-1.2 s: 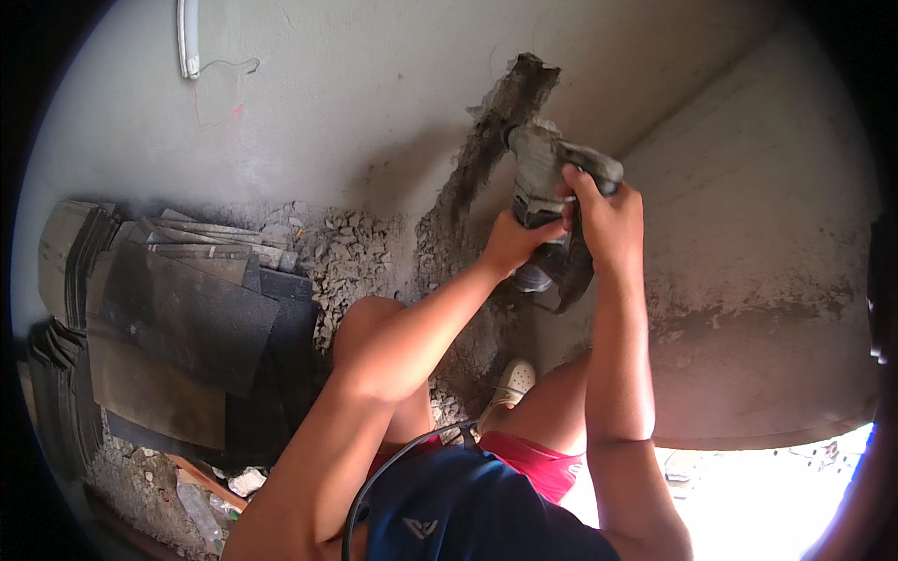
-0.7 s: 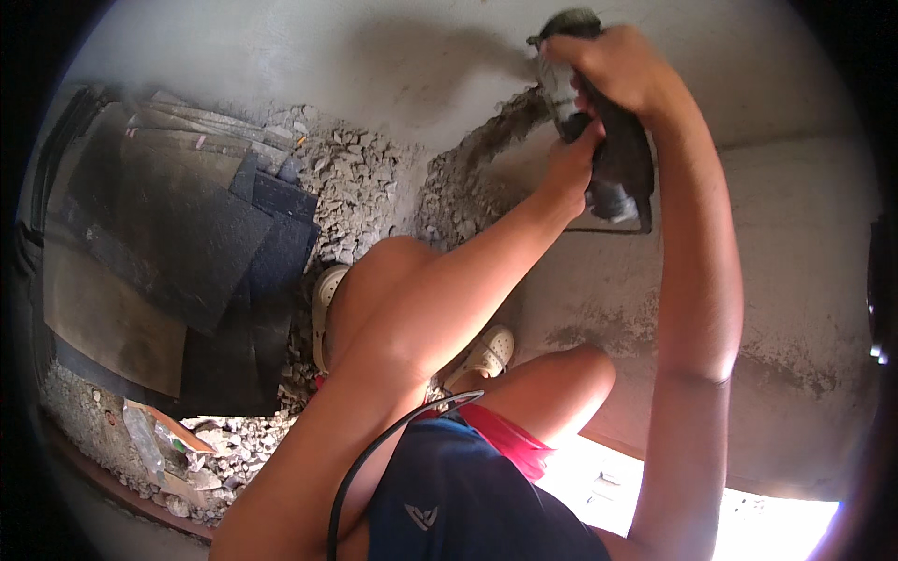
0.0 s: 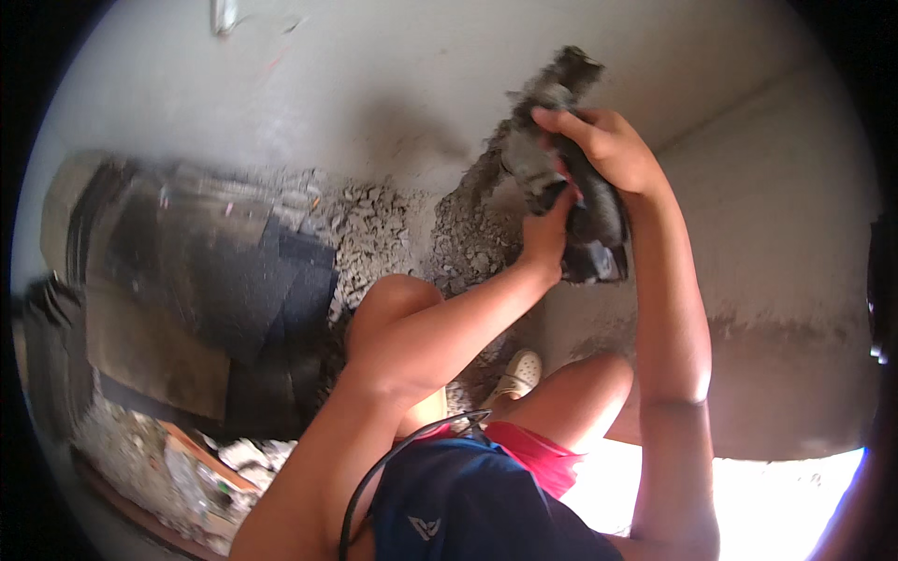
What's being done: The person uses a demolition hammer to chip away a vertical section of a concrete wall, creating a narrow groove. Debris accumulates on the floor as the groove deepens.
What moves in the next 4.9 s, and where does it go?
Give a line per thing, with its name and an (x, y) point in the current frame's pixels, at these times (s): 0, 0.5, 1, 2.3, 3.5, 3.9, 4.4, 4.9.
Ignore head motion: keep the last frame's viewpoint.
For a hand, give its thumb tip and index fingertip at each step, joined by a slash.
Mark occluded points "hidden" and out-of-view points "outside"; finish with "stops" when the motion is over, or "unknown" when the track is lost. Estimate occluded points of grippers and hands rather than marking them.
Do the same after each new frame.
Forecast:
gray demolition hammer: (561, 182) (484, 154) (473, 160) (460, 170) (482, 169) (564, 161) (600, 181) (600, 199)
left hand: (571, 184)/(571, 190) (437, 188)/(503, 187) (420, 193)/(490, 185) (435, 161)/(508, 149) (485, 186)/(513, 180) (556, 191)/(559, 193) (601, 222)/(571, 206) (606, 240)/(569, 218)
right hand: (539, 119)/(550, 147) (370, 173)/(378, 162) (358, 194)/(357, 168) (358, 218)/(359, 186) (362, 200)/(365, 181) (560, 129)/(568, 162) (649, 181)/(633, 179) (641, 202)/(633, 211)

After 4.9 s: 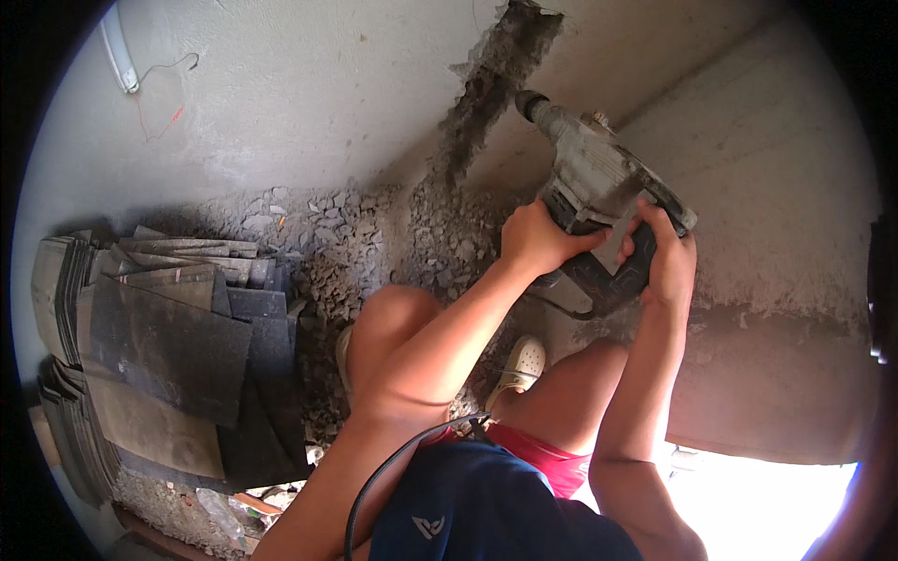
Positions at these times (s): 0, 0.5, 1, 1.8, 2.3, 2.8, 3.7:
gray demolition hammer: (596, 194) (590, 187) (600, 197) (596, 183) (596, 170) (576, 154) (589, 171)
left hand: (606, 240)/(562, 212) (599, 235)/(563, 203) (610, 247)/(581, 216) (614, 234)/(581, 204) (611, 226)/(578, 201) (607, 193)/(588, 176) (611, 219)/(587, 199)
right hand: (646, 200)/(636, 208) (627, 197)/(618, 202) (649, 221)/(637, 223) (637, 193)/(626, 200) (633, 178)/(625, 186) (596, 134)/(602, 161) (623, 181)/(614, 170)

